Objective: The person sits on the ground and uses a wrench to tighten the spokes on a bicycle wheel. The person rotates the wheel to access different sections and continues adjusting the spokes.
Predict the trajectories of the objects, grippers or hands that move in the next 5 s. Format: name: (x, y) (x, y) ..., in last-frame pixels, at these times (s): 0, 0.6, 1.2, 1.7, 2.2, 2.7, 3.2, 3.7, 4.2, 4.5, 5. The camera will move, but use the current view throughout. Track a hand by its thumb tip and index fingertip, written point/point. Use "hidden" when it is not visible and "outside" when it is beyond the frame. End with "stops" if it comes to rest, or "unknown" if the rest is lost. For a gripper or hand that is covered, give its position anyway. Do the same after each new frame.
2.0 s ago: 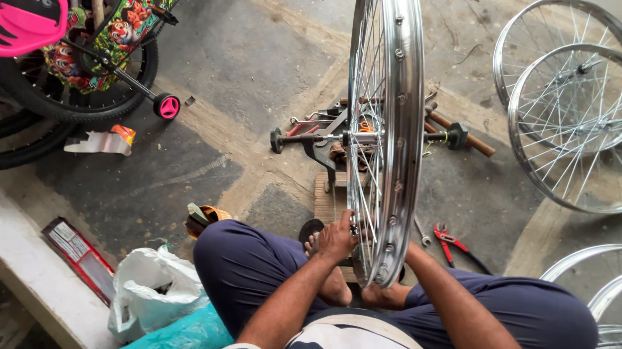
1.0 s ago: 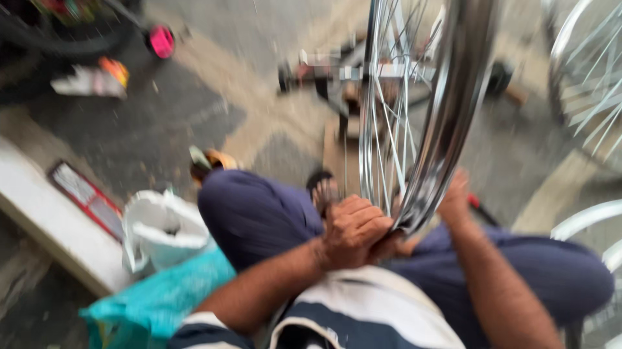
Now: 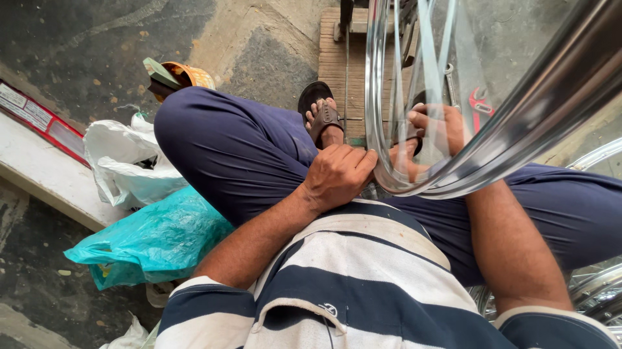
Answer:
chrome spoked bicycle wheel: (466, 85) (467, 91) (465, 89) (491, 53) (487, 51) (492, 46) (489, 42) (486, 45) (492, 37) (497, 37) (503, 31)
small metal spoke wrench: hidden (412, 117) (414, 116) (401, 116) (396, 111) (398, 109) (413, 102) (401, 113) (414, 115) (406, 114) (403, 107)
left hand: (369, 165)/(370, 155) (385, 189)/(378, 177) (380, 195)/(375, 170) (408, 90)/(397, 52) (409, 88)/(403, 63) (410, 90)/(404, 60) (401, 83)/(406, 72) (402, 94)/(408, 86) (401, 140)/(411, 124) (406, 137)/(410, 117) (404, 104)/(393, 73)
right hand: (411, 117)/(409, 118) (410, 115)/(406, 121) (416, 116)/(414, 104) (401, 113)/(398, 99) (400, 110)/(392, 106) (386, 111)/(390, 102) (413, 109)/(416, 96) (401, 116)/(404, 104) (433, 116)/(433, 103) (422, 113)/(418, 101) (404, 105)/(403, 94)

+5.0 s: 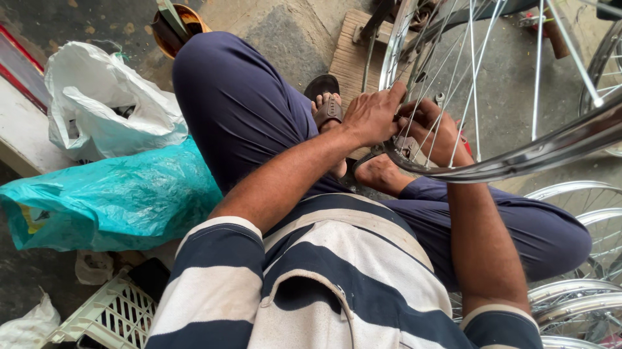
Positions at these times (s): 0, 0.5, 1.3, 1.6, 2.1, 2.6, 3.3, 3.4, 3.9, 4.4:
chrome spoked bicycle wheel: (498, 82) (496, 86) (501, 94) (498, 102) (515, 110) (468, 124) (463, 124) (463, 125) (467, 125) (477, 123)
small metal spoke wrench: (401, 122) (414, 122) (394, 127) (384, 130) (414, 112) (425, 116) (397, 132) (394, 134) (392, 137) (398, 135)
left hand: (401, 120)/(400, 91) (418, 109)/(408, 107) (408, 104)/(401, 98) (409, 96)/(402, 91) (443, 199)/(440, 177) (371, 170)/(377, 159) (375, 172)/(376, 160) (376, 173)/(377, 160) (379, 174)/(379, 162) (392, 190)/(390, 175)
right hand: (403, 120)/(403, 112) (422, 117)/(421, 109) (393, 135)/(394, 121) (387, 139)/(386, 124) (420, 111)/(423, 106) (429, 114)/(434, 109) (398, 145)/(395, 140) (393, 156)/(393, 146) (400, 130)/(388, 144) (403, 129)/(394, 137)

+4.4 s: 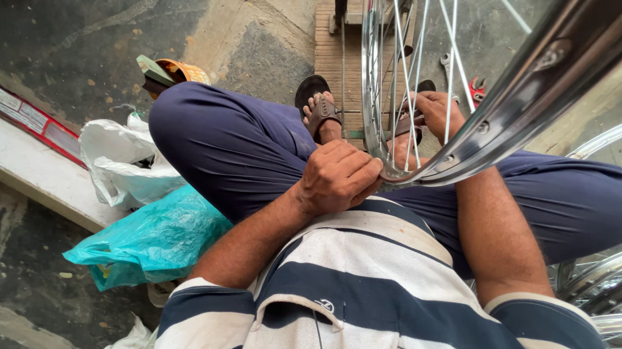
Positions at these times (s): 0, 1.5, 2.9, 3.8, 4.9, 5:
chrome spoked bicycle wheel: (463, 82) (491, 33) (498, 26) stops
small metal spoke wrench: (408, 105) (395, 95) (394, 91) (400, 93) (413, 79) (412, 82)
left hand: (386, 179)/(378, 164) (407, 59)/(402, 43) (401, 61)/(403, 56) (411, 66)/(409, 58) (400, 50)/(400, 38) (404, 59)/(408, 50)
right hand: (411, 97)/(406, 107) (393, 101)/(386, 83) (394, 102)/(395, 83) (401, 89)/(399, 77) (414, 81)/(410, 67) (407, 90)/(400, 78)

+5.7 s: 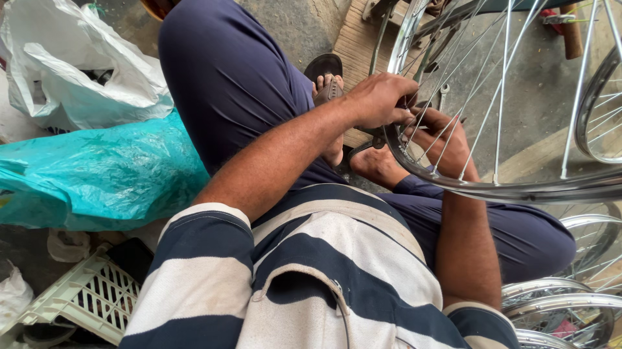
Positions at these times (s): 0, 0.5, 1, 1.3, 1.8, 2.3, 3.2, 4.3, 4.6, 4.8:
chrome spoked bicycle wheel: (507, 89) (512, 92) (579, 116) (486, 121) (473, 125) (494, 128) (506, 115) (508, 90) (511, 92) (514, 91)
small metal spoke wrench: (406, 118) (421, 112) (436, 106) (445, 102) hidden hidden hidden (406, 114) (403, 117) (410, 122)
left hand: (412, 117)/(402, 105) (417, 108)/(414, 86) (513, 210)/(501, 182) (380, 156)/(394, 140) (374, 161)/(381, 148) (404, 188)/(404, 174) (416, 101)/(411, 98) (428, 93)/(427, 58) (429, 94)/(427, 58) (432, 94)/(430, 63)
right hand: (407, 131)/(405, 116) (404, 123)/(406, 105) (421, 98)/(428, 94) (440, 103)/(446, 101) (421, 122)/(414, 121) (404, 125)/(404, 122) (410, 121)/(413, 106) (401, 121)/(411, 107) (398, 128)/(412, 111) (398, 129)/(407, 107)

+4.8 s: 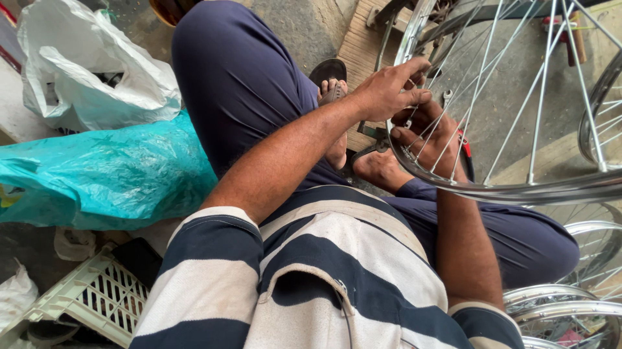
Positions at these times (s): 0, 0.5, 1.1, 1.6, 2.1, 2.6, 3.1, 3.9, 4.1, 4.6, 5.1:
chrome spoked bicycle wheel: (510, 92) (515, 87) (512, 88) (511, 90) (510, 91) (513, 92) (511, 92) (515, 89) (521, 92) (577, 115) (493, 123)
left hand: (429, 95)/(427, 65) (430, 94)/(426, 61) (432, 94)/(429, 60) (433, 95)/(428, 67) (431, 96)/(426, 65) (432, 99)/(426, 71) (431, 88)/(433, 81) (409, 131)/(413, 113) (414, 114)/(417, 89) (501, 136)/(490, 122) (384, 161)/(391, 150)
right hand: (394, 130)/(403, 108) (400, 127)/(404, 113) (412, 128)/(411, 111) (414, 119)/(410, 104) (398, 113)/(402, 104) (405, 127)/(410, 116) (413, 119)/(412, 104) (426, 123)/(422, 118) (421, 115)/(417, 110) (426, 107)/(430, 101) (448, 110)/(453, 104)

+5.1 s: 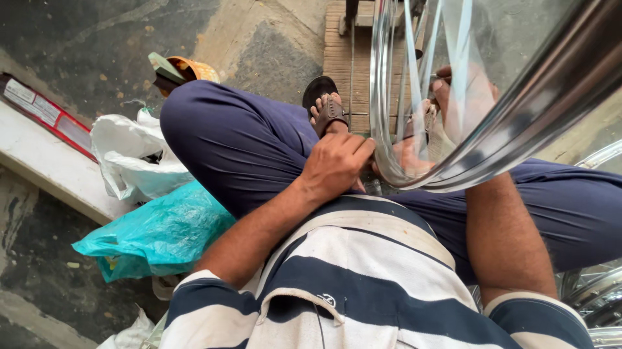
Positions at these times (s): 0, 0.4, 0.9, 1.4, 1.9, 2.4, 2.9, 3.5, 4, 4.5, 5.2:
chrome spoked bicycle wheel: (468, 82) (464, 86) (461, 91) (465, 91) (466, 89) (467, 87) (502, 42) (503, 39) (502, 47) (517, 29) (502, 34)
small metal spoke wrench: hidden hidden hidden (408, 110) (413, 107) (414, 107) (408, 94) (398, 98) (396, 98) (426, 82) hidden
left hand: (368, 159)/(371, 147) (373, 160)/(373, 149) (373, 163)/(373, 150) (378, 164)/(375, 151) (386, 181)/(378, 169) (386, 184)/(379, 167) (418, 69)/(398, 27) (413, 77)/(400, 31) (412, 79)/(400, 31) (419, 89)/(401, 31) (418, 96)/(407, 40)
right hand: (437, 80)/(440, 72) (431, 100)/(425, 99) (405, 116)/(405, 124) (405, 114)/(405, 110) (415, 99)/(410, 119) (414, 102)/(410, 110) (414, 99)/(412, 84) (396, 101)/(395, 93) (395, 107)/(399, 99) (426, 89)/(423, 77) (407, 93)/(401, 92)

